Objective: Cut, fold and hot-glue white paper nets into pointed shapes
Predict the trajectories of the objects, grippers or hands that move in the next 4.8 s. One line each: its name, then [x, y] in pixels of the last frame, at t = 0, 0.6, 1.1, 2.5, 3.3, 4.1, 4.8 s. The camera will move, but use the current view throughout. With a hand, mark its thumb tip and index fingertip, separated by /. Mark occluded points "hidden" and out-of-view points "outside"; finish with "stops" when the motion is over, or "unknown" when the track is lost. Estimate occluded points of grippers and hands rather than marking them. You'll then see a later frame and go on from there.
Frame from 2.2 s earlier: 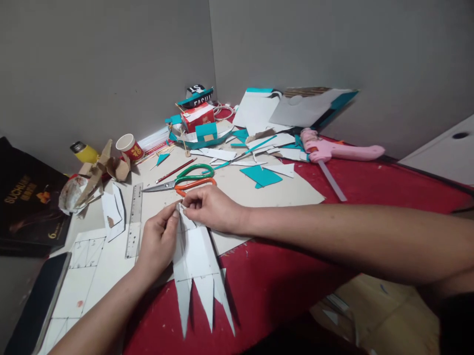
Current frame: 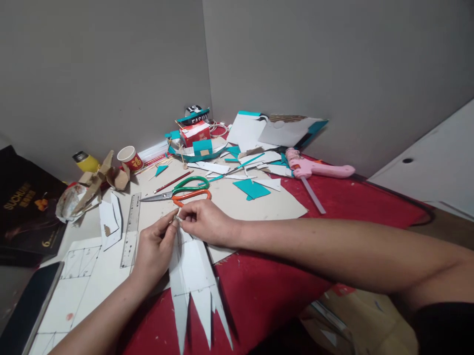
pink hot glue gun: [302, 167] [302, 167] [302, 167] hidden [273, 166] [264, 174] [270, 177]
white paper net with pointed flaps: [192, 270] [193, 271] [189, 271] [180, 268] stops
left hand: [178, 222]/[179, 210] [179, 222]/[184, 211] [178, 222]/[180, 215] [171, 218]/[174, 219] stops

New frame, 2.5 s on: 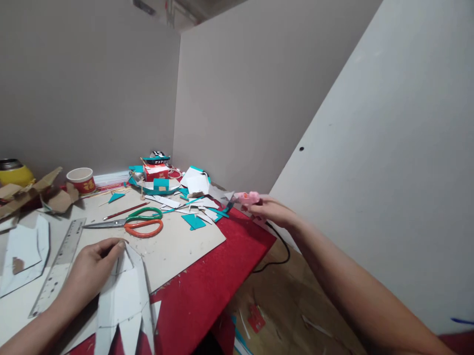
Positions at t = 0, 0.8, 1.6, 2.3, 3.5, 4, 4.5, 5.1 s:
pink hot glue gun: hidden [209, 205] [204, 208] [207, 209] [213, 213] [215, 215] [226, 212] [190, 204]
left hand: [125, 244]/[126, 246] [125, 243]/[127, 246] [125, 244]/[129, 248] [125, 244]/[128, 246] [125, 244]/[125, 245] [126, 245]/[125, 246] [126, 244]/[126, 246] [128, 214]/[128, 203]

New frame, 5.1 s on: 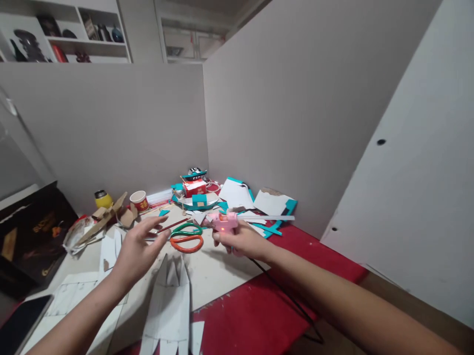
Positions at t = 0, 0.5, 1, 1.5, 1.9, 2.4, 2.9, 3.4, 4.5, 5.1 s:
pink hot glue gun: [225, 222] [224, 232] [221, 236] [257, 199] [254, 203] [230, 232] [227, 237] [227, 244] [228, 248] [230, 249]
left hand: [170, 232]/[170, 221] [207, 232]/[207, 230] [203, 244]/[206, 246] [211, 226]/[212, 227] [219, 220]/[212, 229] [218, 227]/[212, 234] [212, 231]/[211, 235] [208, 235]/[204, 242] [186, 237]/[185, 250] [206, 250]/[210, 244]
right hand: [215, 236]/[217, 242] [221, 249]/[224, 252] [221, 247]/[219, 250] [242, 207]/[240, 218] [240, 212]/[238, 219] [226, 238]/[224, 235] [225, 242]/[231, 244] [224, 247]/[226, 249] [220, 254]/[213, 249] [221, 264]/[208, 259]

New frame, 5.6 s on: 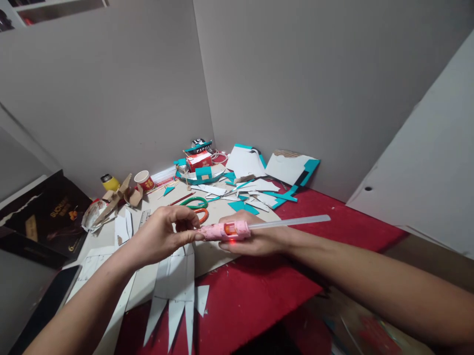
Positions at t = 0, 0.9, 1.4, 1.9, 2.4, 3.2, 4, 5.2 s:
pink hot glue gun: [230, 232] [231, 226] [229, 228] [230, 218] [233, 202] [230, 207] [227, 211] [231, 209]
left hand: [206, 235]/[199, 235] [199, 231]/[205, 226] [194, 224]/[200, 230] [168, 199]/[172, 203] [193, 250]/[207, 240] [195, 218]/[198, 216] [194, 213]/[196, 222] [211, 264]/[216, 280]
right hand: [223, 246]/[227, 247] [224, 240]/[222, 243] [221, 239]/[229, 240] [220, 234]/[199, 229] [223, 218]/[225, 228] [220, 228]/[204, 220] [221, 230]/[218, 233] [222, 228]/[220, 233]

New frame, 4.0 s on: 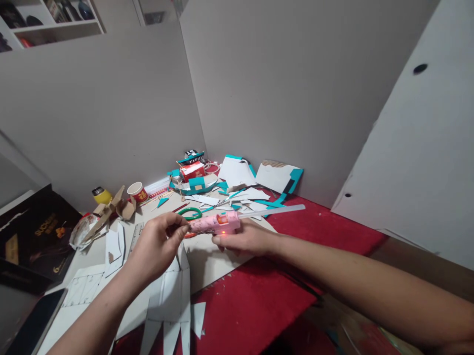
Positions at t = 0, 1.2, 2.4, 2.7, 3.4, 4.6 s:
left hand: [188, 226]/[190, 235] [207, 280]/[212, 297] [194, 233]/[197, 234] [192, 234]/[195, 240] [197, 255]/[199, 254] [214, 299]/[225, 291]

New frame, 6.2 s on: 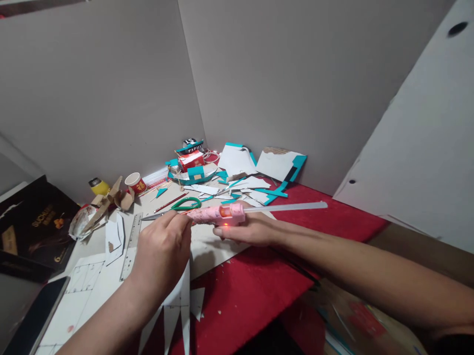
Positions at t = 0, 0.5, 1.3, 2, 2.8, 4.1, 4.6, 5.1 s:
pink hot glue gun: [224, 213] [221, 212] [224, 210] [221, 215] [221, 212] [220, 224] [217, 225] [215, 226]
left hand: [187, 223]/[191, 228] [186, 217]/[190, 224] [187, 221]/[192, 220] [187, 233]/[195, 231] [184, 230]/[188, 225] [204, 227]/[203, 222] [194, 224]/[201, 223] [200, 228]/[201, 227]
right hand: [215, 232]/[193, 228] [213, 230]/[191, 220] [215, 231]/[222, 238] [211, 233]/[218, 241] [211, 232]/[219, 241] [212, 241]/[211, 245] [211, 242]/[220, 245] [212, 241]/[219, 244]

